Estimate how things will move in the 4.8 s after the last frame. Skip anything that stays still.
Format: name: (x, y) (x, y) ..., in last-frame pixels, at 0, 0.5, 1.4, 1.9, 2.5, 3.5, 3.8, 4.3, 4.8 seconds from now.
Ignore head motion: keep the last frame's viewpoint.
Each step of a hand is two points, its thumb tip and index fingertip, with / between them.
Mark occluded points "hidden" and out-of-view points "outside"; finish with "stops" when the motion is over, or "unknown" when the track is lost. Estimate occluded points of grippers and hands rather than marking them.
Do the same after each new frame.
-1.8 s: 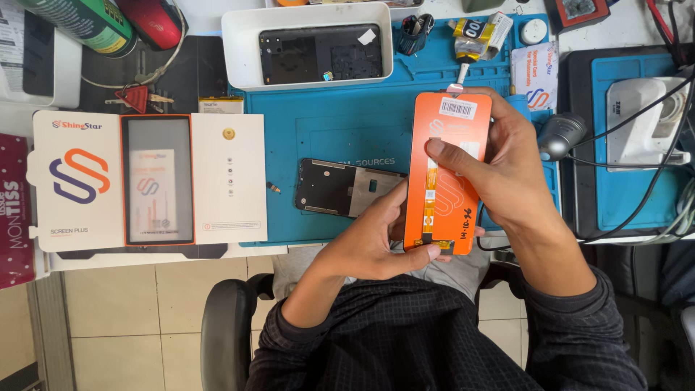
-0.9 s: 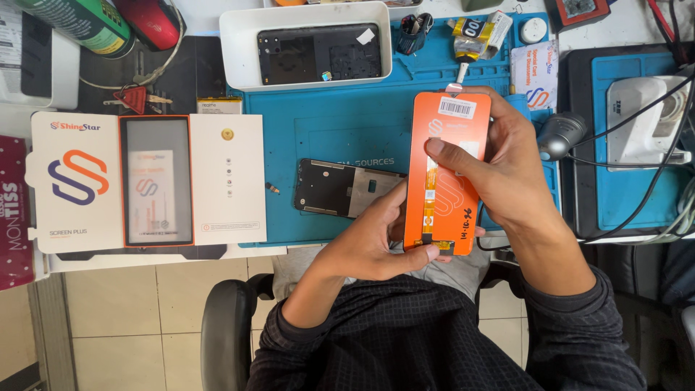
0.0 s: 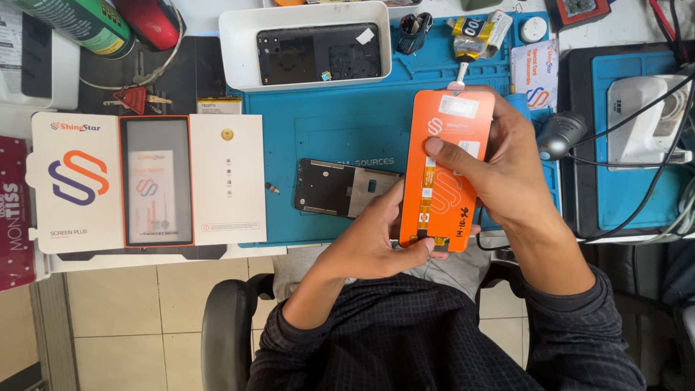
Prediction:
orange-backed replacement phone screen: (446, 171) (432, 159) (428, 157) (415, 146) (451, 161) (486, 213) (514, 193) (597, 132) (570, 157)
black and silver phone midframe: (351, 190) (351, 190) (351, 190) (351, 190) (351, 190) (351, 190) (351, 190) (348, 192) (368, 190)
left hand: (433, 244)/(441, 171) (434, 237)/(429, 159) (434, 229)/(427, 168) (429, 230)/(410, 193) (440, 240)/(435, 169) (452, 313)/(478, 220) (421, 318)/(451, 227) (312, 228)/(299, 133) (348, 225)/(325, 119)
right hand: (430, 146)/(446, 97) (452, 150)/(462, 104) (443, 180)/(446, 169) (501, 288)/(520, 285) (516, 295)/(532, 286) (550, 246)/(472, 144) (571, 235)/(500, 128) (593, 201)/(577, 89) (553, 210)/(573, 120)

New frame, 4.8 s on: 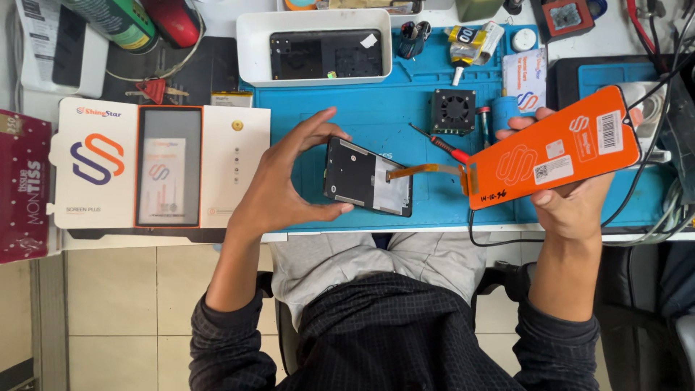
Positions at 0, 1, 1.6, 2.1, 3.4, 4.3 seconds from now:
orange-backed replacement phone screen: (552, 148) (451, 166) (420, 162) (410, 160) (451, 198) (452, 198)
black and silver phone midframe: (368, 178) (392, 188) (398, 167) (384, 161) (435, 197) (395, 221)
left hand: (349, 210)/(332, 108) (401, 230)/(387, 130) (417, 211)/(396, 121) (415, 203)/(383, 113) (440, 165)/(460, 163) (425, 269)/(402, 170)
right hand: (537, 193)/(554, 117) (439, 219)/(445, 135) (425, 215)/(423, 126) (416, 210)/(417, 124) (468, 217)/(422, 193) (479, 224)/(459, 140)

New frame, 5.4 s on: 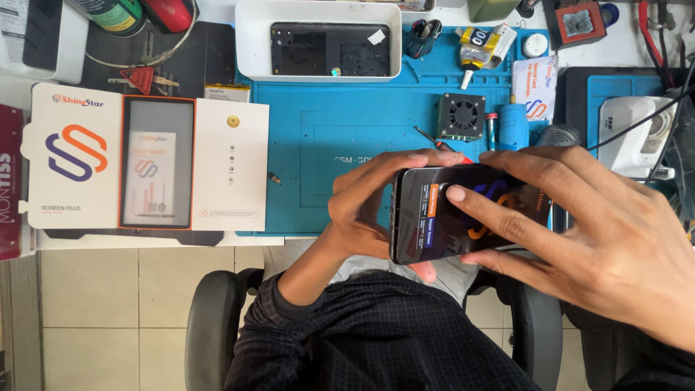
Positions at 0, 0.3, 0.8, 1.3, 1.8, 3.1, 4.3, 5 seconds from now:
orange-backed replacement phone screen: (472, 213) (469, 213) (470, 215) (471, 216) (469, 216) (468, 216) (456, 211) (473, 199)
left hand: (431, 283)/(424, 156) (433, 283)/(423, 158) (433, 282)/(427, 159) (434, 282)/(433, 165) (432, 282)/(431, 168) (435, 277)/(439, 172) (428, 272)/(431, 162) (434, 212)/(414, 159)
right hand: (476, 261)/(453, 191) (475, 261)/(451, 192) (474, 260)/(438, 200) (477, 263)/(430, 205) (471, 267)/(426, 205) (472, 261)/(430, 202) (456, 259)/(415, 203) (447, 225)/(447, 180)

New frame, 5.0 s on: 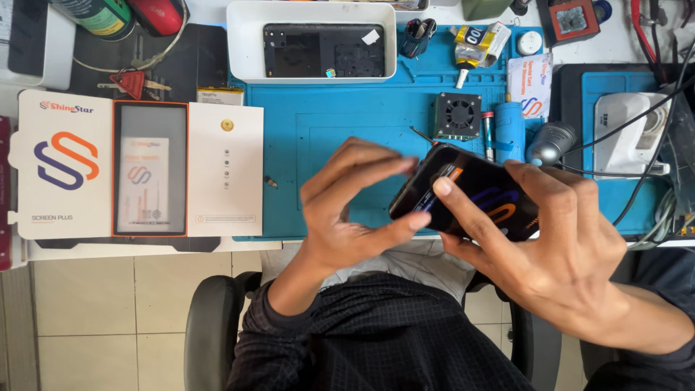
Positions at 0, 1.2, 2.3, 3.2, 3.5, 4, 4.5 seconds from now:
orange-backed replacement phone screen: (469, 198) (438, 188) (465, 146) (415, 163) (419, 164) (423, 164) (424, 168)
left hand: (430, 212)/(409, 160) (393, 167)/(383, 167) (360, 171)/(353, 152) (395, 138)/(389, 126) (405, 144)/(400, 132) (423, 147)/(414, 131) (421, 158)/(412, 148)
right hand: (444, 225)/(443, 180) (442, 212)/(495, 182) (449, 187)/(506, 127) (431, 180)/(439, 150) (447, 159)/(476, 120) (443, 157)/(464, 132) (448, 159)/(466, 134)

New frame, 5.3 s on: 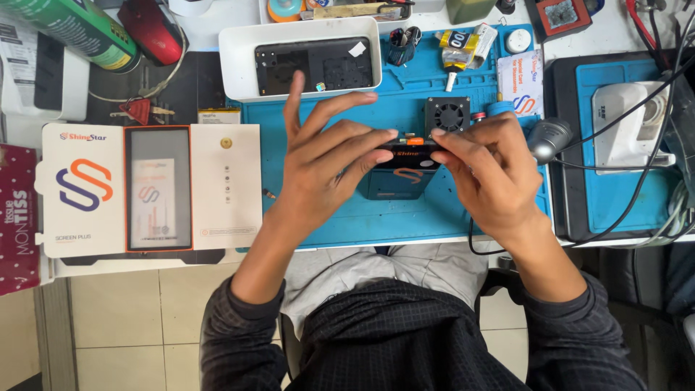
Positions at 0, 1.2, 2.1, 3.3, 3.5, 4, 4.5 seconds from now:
orange-backed replacement phone screen: (403, 169) (403, 163) (401, 194) (406, 166) (406, 163) (404, 154) (405, 170)
left hand: (391, 158)/(394, 134) (376, 214)/(386, 113) (404, 184)/(387, 173) (385, 199)/(396, 134) (385, 207)/(393, 127) (379, 212)/(391, 110) (383, 164)/(389, 135)
right hand: (432, 150)/(440, 130) (414, 201)/(440, 112) (429, 176)/(442, 165) (419, 189)/(441, 125) (415, 194)/(441, 115) (413, 201)/(444, 105) (434, 166)/(445, 127)

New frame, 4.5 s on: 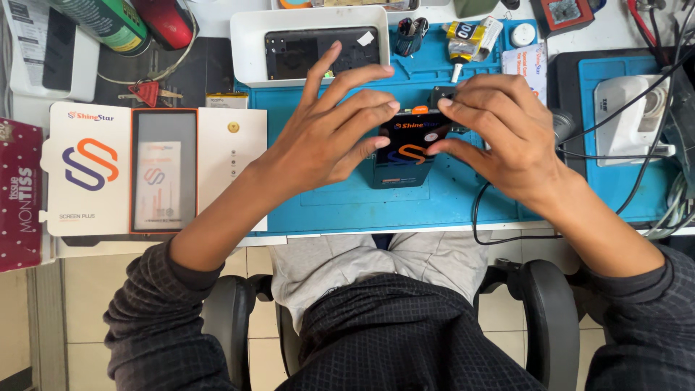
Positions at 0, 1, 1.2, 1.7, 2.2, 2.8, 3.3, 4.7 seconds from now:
orange-backed replacement phone screen: (407, 150) (409, 170) (409, 167) (406, 160) (407, 137) (408, 134) (411, 151) (411, 143)
left hand: (386, 146)/(393, 115) (408, 160)/(397, 152) (414, 157)/(396, 147) (403, 145)/(399, 132) (382, 183)/(392, 85) (378, 198)/(391, 80) (396, 133)/(389, 121) (387, 169)/(396, 101)
right hand: (435, 148)/(447, 105) (441, 156)/(461, 152) (429, 150)/(454, 145) (440, 143)/(452, 125) (424, 170)/(441, 81) (420, 181)/(442, 77) (453, 116)/(455, 105) (423, 172)/(450, 97)

